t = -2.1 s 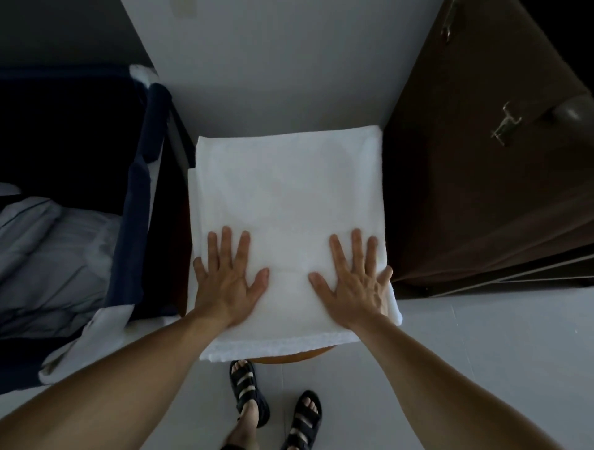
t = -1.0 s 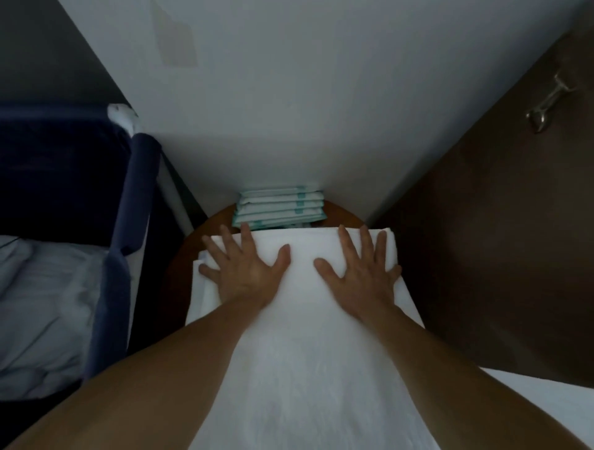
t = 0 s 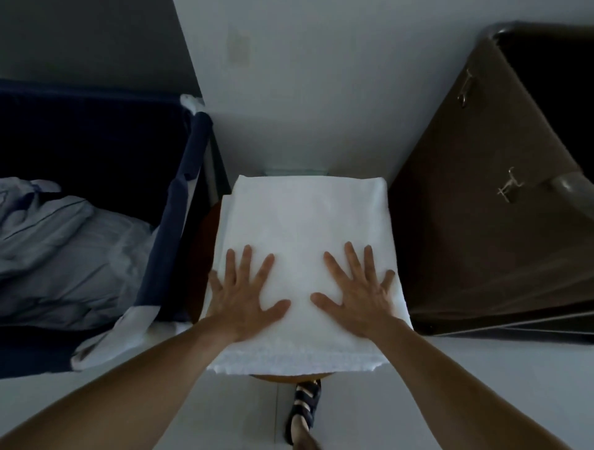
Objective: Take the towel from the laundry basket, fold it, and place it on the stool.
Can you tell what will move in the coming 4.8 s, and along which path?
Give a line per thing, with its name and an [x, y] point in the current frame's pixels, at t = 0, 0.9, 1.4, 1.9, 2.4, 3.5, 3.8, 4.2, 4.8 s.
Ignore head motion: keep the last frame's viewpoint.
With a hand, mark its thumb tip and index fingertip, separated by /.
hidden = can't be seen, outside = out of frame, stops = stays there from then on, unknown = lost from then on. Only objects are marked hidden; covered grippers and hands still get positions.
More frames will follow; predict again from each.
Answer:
white towel: hidden [179, 277] [179, 277] [179, 277] [186, 270] [61, 55] outside outside [307, 145]
left hand: [286, 298]/[266, 252] [142, 223]/[132, 187] [47, 208]/[36, 186] [102, 248]/[101, 233] [111, 257]/[113, 246] outside unknown
right hand: [315, 293]/[329, 251] [176, 235]/[204, 188] [61, 233]/[83, 194] [118, 277]/[142, 242] [150, 280]/[156, 278] outside unknown

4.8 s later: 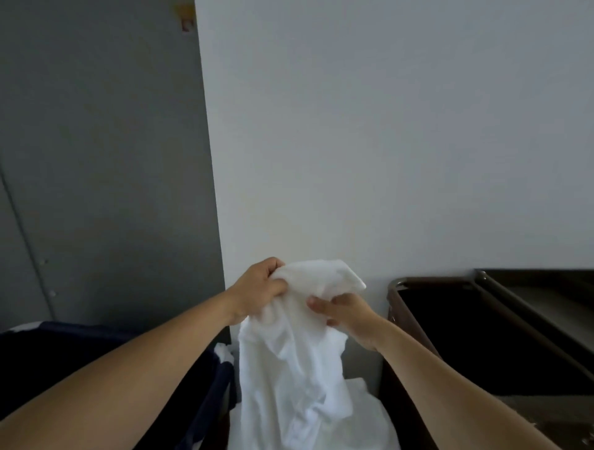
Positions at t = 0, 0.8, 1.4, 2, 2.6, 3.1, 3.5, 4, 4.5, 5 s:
white towel: [297, 362] [307, 359] [282, 332] [274, 319] [300, 334] [293, 326] [283, 335] [298, 355] [286, 331] [279, 333]
left hand: [284, 288]/[288, 281] [295, 254]/[312, 262] [224, 180]/[222, 201] [239, 152]/[224, 172] [277, 201]/[269, 209] [267, 233]/[284, 226] [241, 210]/[220, 219] [282, 254]/[267, 262] [243, 233]/[248, 233] [235, 206]/[220, 215]
right hand: [305, 303]/[308, 294] [309, 251]/[308, 252] [334, 309]/[339, 323] [314, 298]/[316, 308] [299, 238]/[314, 244] [289, 225]/[295, 213] [327, 300]/[331, 302] [290, 259]/[305, 266] [322, 204]/[341, 219] [324, 303]/[331, 308]

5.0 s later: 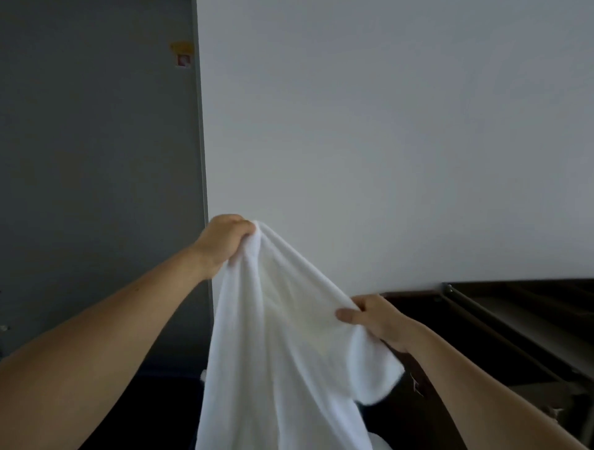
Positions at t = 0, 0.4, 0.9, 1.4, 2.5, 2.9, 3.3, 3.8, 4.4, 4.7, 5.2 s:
white towel: [286, 348] [306, 370] [299, 373] [288, 400] [307, 247] [273, 266] [297, 274] [324, 278] [323, 292] [319, 300] [270, 284]
left hand: [252, 229]/[240, 237] [306, 282]/[295, 288] [283, 262]/[269, 275] [309, 296]/[317, 290] [290, 169]/[276, 127] [271, 184]/[264, 209] [284, 247]/[282, 259] [282, 292]/[271, 300] [274, 281]/[276, 267] [268, 244]/[270, 252] [280, 158]/[271, 171]
right hand: [333, 315]/[337, 320] [305, 290]/[314, 286] [342, 273]/[354, 292] [310, 276]/[320, 299] [292, 86]/[291, 104] [272, 145]/[272, 160] [313, 126]/[306, 146] [362, 113]/[363, 139] [386, 129]/[389, 151] [401, 165]/[407, 181] [386, 154]/[390, 169]

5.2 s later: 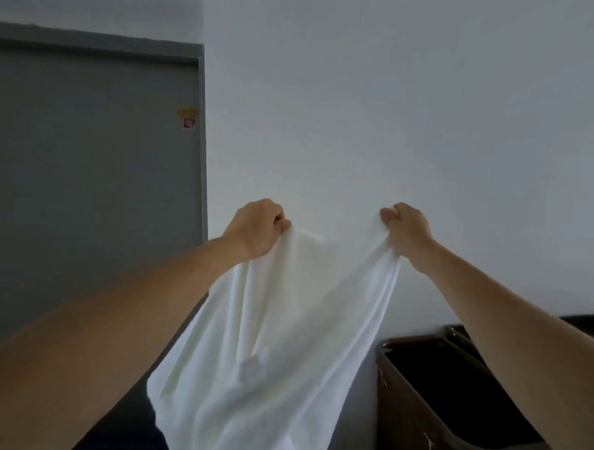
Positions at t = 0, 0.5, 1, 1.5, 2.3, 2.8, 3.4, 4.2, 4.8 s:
white towel: [278, 343] [321, 339] [333, 359] [329, 391] [332, 386] [337, 384] [326, 395] [341, 398] [338, 389]
left hand: [285, 218]/[276, 229] [279, 232]/[268, 246] [316, 266]/[309, 276] [326, 306]/[324, 312] [280, 334]/[268, 359] [290, 302]/[274, 319] [325, 301]/[306, 315] [266, 319]/[265, 317] [249, 291]/[254, 290]
right hand: [383, 211]/[387, 226] [409, 221]/[418, 233] [381, 248]/[376, 263] [336, 269]/[344, 286] [383, 230]/[387, 250] [416, 254]/[417, 275] [346, 288]/[356, 308] [368, 273]/[376, 291] [362, 274]/[374, 292]

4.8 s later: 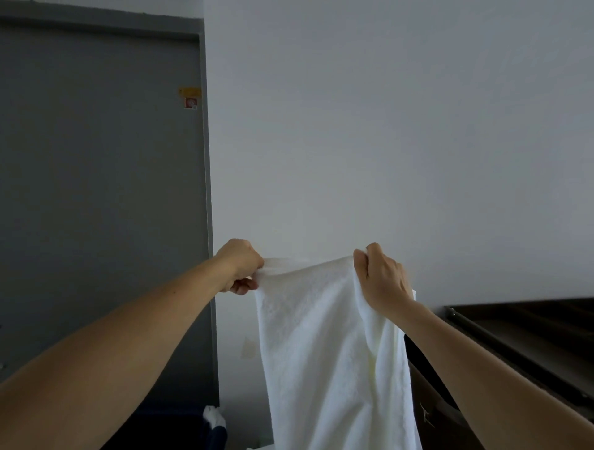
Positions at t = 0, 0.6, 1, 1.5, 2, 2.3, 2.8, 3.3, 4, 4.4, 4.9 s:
white towel: [336, 357] [342, 359] [334, 357] [334, 358] [343, 389] [337, 392] [333, 337] [318, 349] [311, 273] [324, 268] [322, 299]
left hand: [252, 267]/[257, 266] [261, 273]/[265, 274] [264, 276]/[258, 279] [267, 263]/[265, 267] [355, 288]/[351, 305] [350, 292]/[339, 297] [314, 229]/[319, 226] [264, 243]/[266, 241] [238, 160]/[233, 172] [238, 146]/[236, 153] [239, 191]/[240, 191]
right hand: [361, 250]/[373, 268] [373, 251]/[384, 269] [365, 251]/[376, 267] [378, 262]/[386, 277] [352, 276]/[350, 293] [349, 284]/[340, 296] [370, 313]/[354, 291] [394, 319]/[388, 308] [393, 183]/[407, 185] [405, 145]/[417, 139] [403, 181]/[411, 177]

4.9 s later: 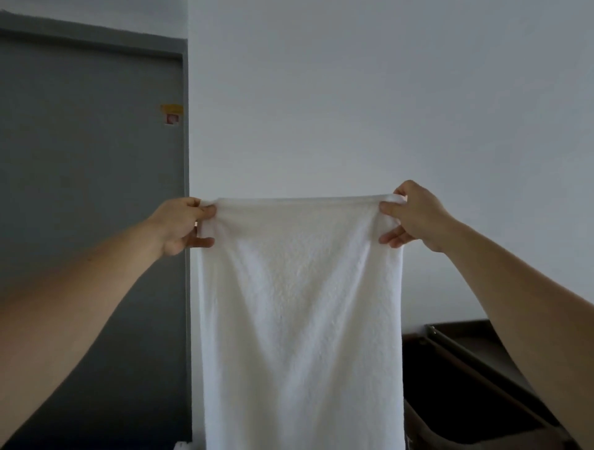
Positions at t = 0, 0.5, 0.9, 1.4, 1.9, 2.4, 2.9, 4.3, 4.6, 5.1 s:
white towel: [302, 325] [299, 337] [301, 295] outside outside outside outside outside outside outside
left hand: [217, 211]/[218, 211] [227, 217]/[225, 221] [210, 190]/[206, 198] [168, 365]/[173, 366] outside outside outside outside outside outside
right hand: [382, 204]/[389, 200] [371, 224]/[377, 223] [382, 202]/[392, 203] [409, 334]/[424, 335] [367, 415]/[376, 413] outside outside outside outside outside

